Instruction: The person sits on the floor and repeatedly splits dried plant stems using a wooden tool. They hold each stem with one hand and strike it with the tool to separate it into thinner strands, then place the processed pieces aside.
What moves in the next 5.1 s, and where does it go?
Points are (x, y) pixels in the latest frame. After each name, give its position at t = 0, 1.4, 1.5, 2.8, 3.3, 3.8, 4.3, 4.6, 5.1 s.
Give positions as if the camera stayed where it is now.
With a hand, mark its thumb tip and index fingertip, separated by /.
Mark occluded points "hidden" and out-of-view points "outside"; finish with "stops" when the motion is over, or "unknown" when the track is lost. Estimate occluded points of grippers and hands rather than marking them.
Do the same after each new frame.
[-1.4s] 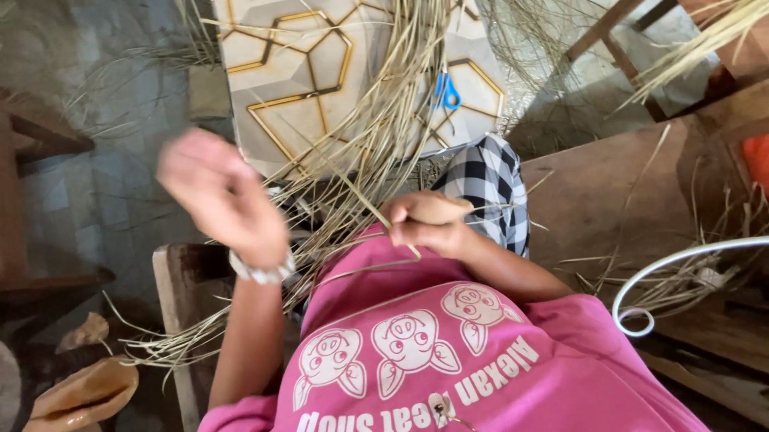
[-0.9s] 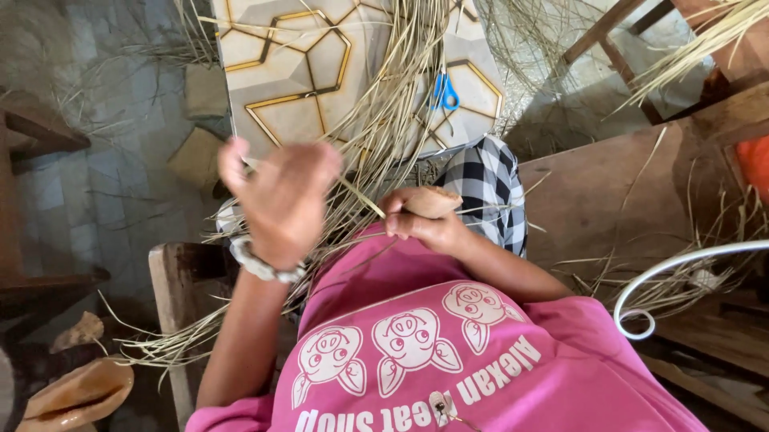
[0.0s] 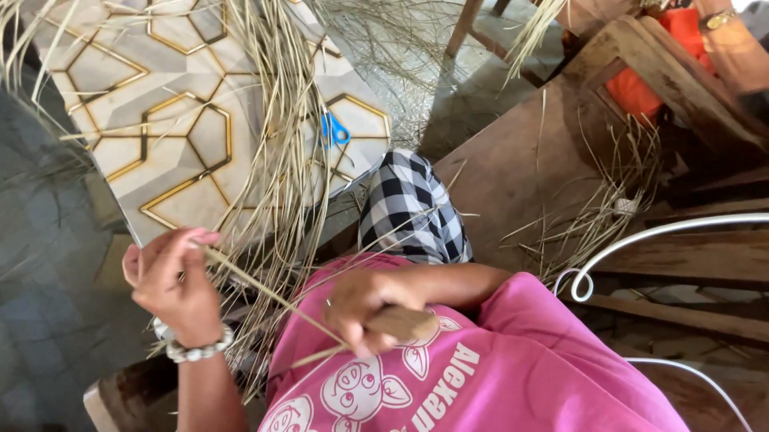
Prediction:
flat wooden tool: (401, 324) (447, 353) (444, 343) (411, 337) (321, 221) (360, 239) (359, 231) (334, 235) (339, 181)
long dried plant strip: (279, 300) (277, 307) (284, 309) (300, 307) (318, 311) (309, 271) (278, 194) (242, 177) (271, 140)
left hand: (187, 236)/(203, 234) (156, 232)/(165, 231) (159, 233)/(166, 227) (231, 253)/(244, 253) (267, 258)/(263, 263) (255, 218)/(265, 218) (163, 227)/(157, 212) (288, 237)/(288, 226) (313, 254)/(317, 234)
right hand: (361, 352)/(363, 354) (397, 387)/(399, 378) (416, 381)/(409, 378) (377, 364)/(376, 359) (309, 252)/(291, 265) (324, 290)/(344, 288) (323, 264)/(338, 273) (294, 241)/(301, 235) (306, 187)/(303, 184)

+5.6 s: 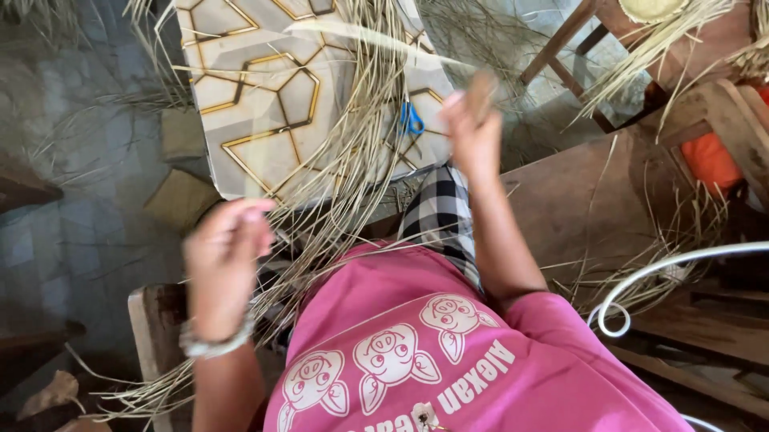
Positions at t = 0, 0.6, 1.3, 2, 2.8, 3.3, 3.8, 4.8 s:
flat wooden tool: (478, 98) (388, 254) (464, 120) (394, 220) (550, 131) (424, 200) (479, 187) (487, 135)
long dried plant strip: (324, 28) (334, 218) (270, 317) (363, 255) (289, 190) (391, 241) (364, 205) (351, 168)
left hand: (255, 215)/(269, 204) (325, 227)/(333, 233) (195, 312)/(189, 304) (342, 256)/(342, 249) unknown
right hand: (451, 112)/(449, 115) (354, 233)/(340, 217) (452, 103)/(442, 117) (363, 209)/(371, 218) (546, 113)/(529, 136) (394, 229)/(377, 225) (432, 224)/(428, 223) (466, 141)/(470, 141)

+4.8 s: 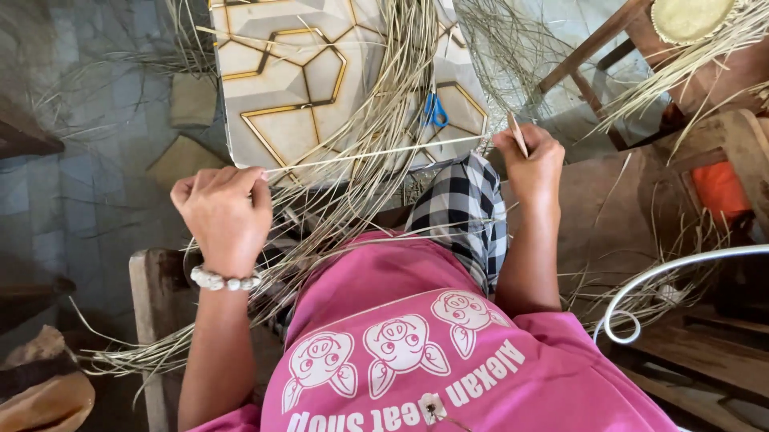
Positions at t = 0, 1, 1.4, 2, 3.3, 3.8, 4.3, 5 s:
flat wooden tool: (518, 136) (473, 155) (545, 132) (455, 188) (479, 199) (420, 270) (459, 235) (508, 243)
long dried plant strip: (379, 152) (375, 160) (364, 158) (300, 200) (409, 233) (383, 146) (275, 232) (255, 252)
left hand: (256, 180)/(265, 183) (285, 181)/(299, 182) (190, 184)/(207, 186) (411, 206)/(417, 194) (339, 249)/(365, 235) (340, 194)/(349, 213) (111, 198)/(130, 195) (49, 229)/(69, 220)
right hand: (495, 139)/(499, 139) (461, 160)/(459, 150) (536, 143)/(525, 146) (422, 194)/(428, 202) (477, 193)/(456, 212) (410, 258)/(395, 249) (439, 248)/(432, 241) (491, 267)/(486, 264)

